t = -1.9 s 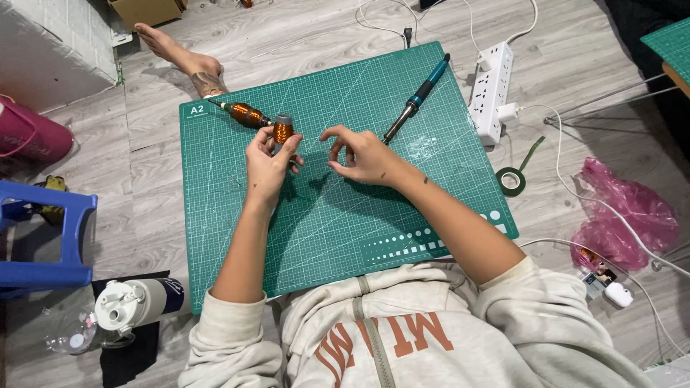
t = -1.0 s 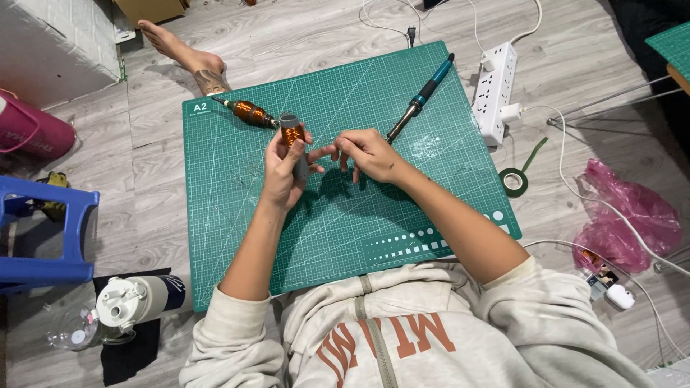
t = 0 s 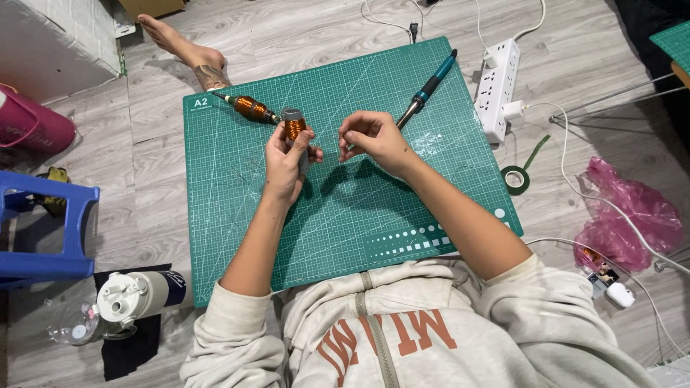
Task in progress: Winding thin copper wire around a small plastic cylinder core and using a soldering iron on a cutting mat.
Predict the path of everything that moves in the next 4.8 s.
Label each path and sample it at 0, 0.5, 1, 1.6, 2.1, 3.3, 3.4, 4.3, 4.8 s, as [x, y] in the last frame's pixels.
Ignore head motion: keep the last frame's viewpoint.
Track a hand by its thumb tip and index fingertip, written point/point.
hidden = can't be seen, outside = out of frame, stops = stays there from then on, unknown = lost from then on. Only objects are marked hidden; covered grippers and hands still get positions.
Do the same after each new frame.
gray plastic tube wound with copper wire: [295, 133] [295, 132] [300, 134] [289, 129] [258, 118] [215, 116] [254, 122] [309, 146] [340, 175]
left hand: [307, 131]/[304, 123] [308, 130]/[303, 125] [315, 133]/[308, 127] [304, 129]/[293, 123] [272, 117]/[260, 113] [235, 111]/[219, 106] [275, 123]/[256, 109] [315, 157]/[298, 141] [333, 182]/[329, 172]
right hand: [345, 133]/[340, 130] [346, 130]/[341, 128] [359, 125]/[347, 135] [343, 134]/[341, 117] [339, 141]/[331, 143] [340, 171]/[329, 147] [336, 158]/[327, 139] [332, 164]/[338, 176] [345, 141]/[339, 152]

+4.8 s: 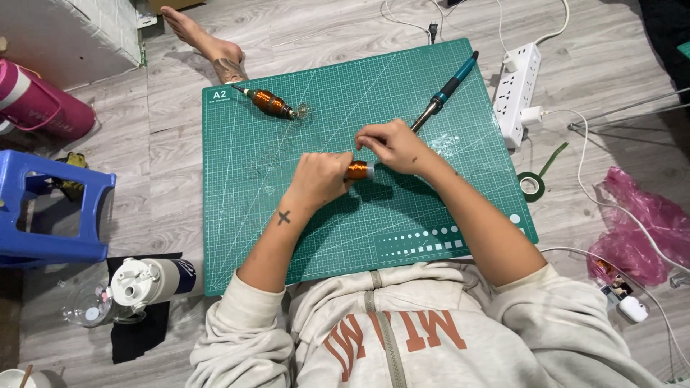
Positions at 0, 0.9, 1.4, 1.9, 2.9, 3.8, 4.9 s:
gray plastic tube wound with copper wire: [354, 170] [336, 161] [347, 167] [335, 144] [349, 128] [368, 111] [348, 129]
left hand: [346, 177]/[343, 167] [343, 171]/[335, 161] [331, 174]/[331, 167] [333, 156]/[336, 141] [349, 147]/[341, 136] [203, 178]/[211, 200] [328, 144]/[315, 121]
right hand: [362, 137]/[355, 147] [355, 154]/[354, 167] [355, 149]/[351, 162] [353, 159]/[354, 165] [349, 137]/[347, 134] [367, 105]/[385, 130] [345, 125]/[361, 145]

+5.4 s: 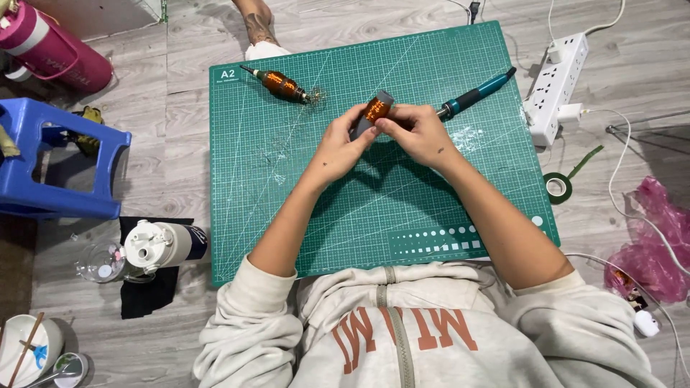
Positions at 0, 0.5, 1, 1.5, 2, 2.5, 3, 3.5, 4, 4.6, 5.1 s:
gray plastic tube wound with copper wire: [372, 114] [363, 114] [335, 103] [282, 87] [231, 79] [299, 86] [332, 97] [330, 98] [333, 97] [331, 96] [342, 102]
left hand: [373, 131]/[377, 105] [372, 123]/[377, 111] [347, 109]/[351, 100] [297, 87]/[296, 76] [247, 77]/[242, 65] [317, 92]/[300, 60] [343, 104]/[335, 72] [340, 104]/[332, 75] [343, 105]/[335, 76] [343, 108]/[335, 76] [351, 112]/[348, 84]
right hand: [376, 120]/[379, 132] [442, 123]/[427, 109] [435, 115]/[432, 110] [445, 113]/[441, 102] [447, 120]/[442, 100] [456, 106]/[433, 75] [388, 122]/[369, 89] [453, 108]/[450, 104] [448, 111]/[451, 109] [434, 105]/[434, 88] [372, 129]/[365, 127]

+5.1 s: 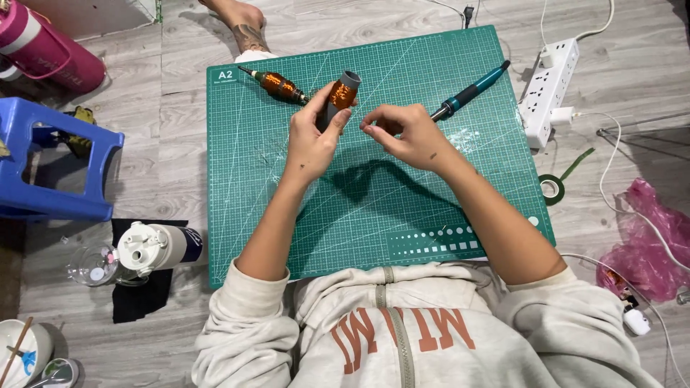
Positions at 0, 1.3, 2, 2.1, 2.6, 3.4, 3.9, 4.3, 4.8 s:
gray plastic tube wound with copper wire: [340, 99] [349, 103] [343, 105] [343, 106] [348, 109] [353, 110] [355, 109] [352, 109] [344, 106]
left hand: [349, 110]/[346, 81] [356, 105]/[362, 95] [342, 100]/[355, 92] [343, 100]/[356, 91] [346, 105]/[360, 99] [355, 106]/[367, 101] [360, 107]/[369, 101] [355, 106]/[367, 100] [344, 104]/[357, 97]
right hand: [369, 127]/[363, 124] [386, 121]/[380, 83] [387, 117]/[380, 93] [392, 109]/[384, 88] [391, 111]/[386, 107] [390, 116]/[384, 122] [393, 121]/[380, 107] [396, 116]/[386, 107] [387, 123]/[382, 99]

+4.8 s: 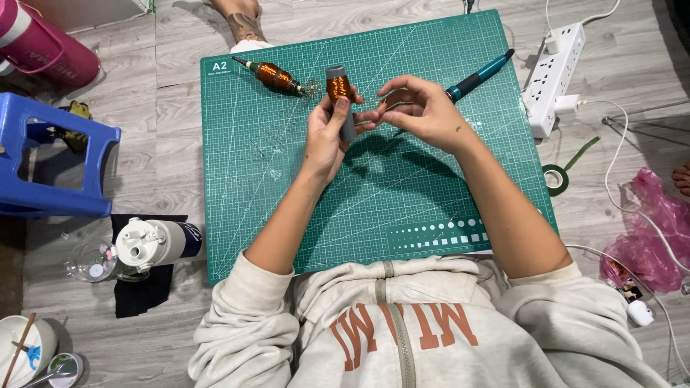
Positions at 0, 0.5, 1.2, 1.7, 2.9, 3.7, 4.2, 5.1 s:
left hand: [341, 97]/[354, 89] [330, 90]/[341, 81] [341, 96]/[350, 85] [346, 98]/[354, 85] [358, 105]/[363, 88] [353, 103]/[356, 84] [362, 114]/[360, 85] [342, 110]/[357, 91]
right hand: [385, 116]/[380, 91] [384, 110]/[382, 103] [383, 103]/[380, 99] [384, 110]/[382, 104] [383, 108]/[383, 102] [382, 109]/[381, 94] [387, 108]/[387, 99] [388, 113]/[393, 108]

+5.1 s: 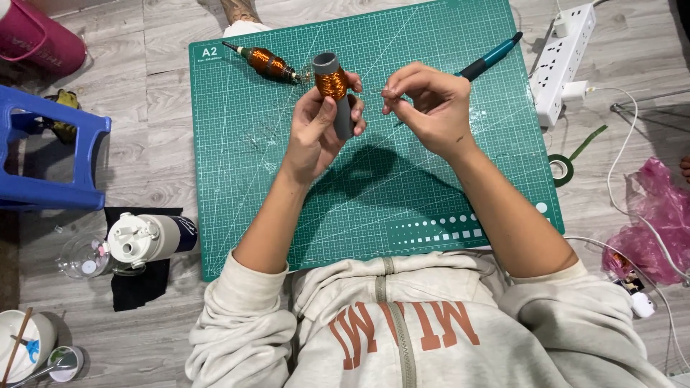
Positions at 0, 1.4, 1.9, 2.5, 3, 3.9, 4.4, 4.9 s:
gray plastic tube wound with copper wire: [333, 93] [356, 100] [349, 93] [339, 89] [342, 91] [348, 89] [355, 102] [359, 120]
left hand: [336, 100]/[352, 79] [377, 115]/[372, 77] [361, 104]/[368, 80] [344, 95]/[359, 75] [351, 99]/[361, 77] [361, 96]/[366, 79] [363, 117]/[365, 107] [358, 134]/[363, 118]
right hand: [386, 102]/[392, 97] [386, 91]/[398, 73] [384, 102]/[380, 60] [393, 99]/[376, 94] [396, 93]/[373, 74] [385, 90]/[375, 70] [378, 106]/[373, 81] [373, 123]/[367, 107]

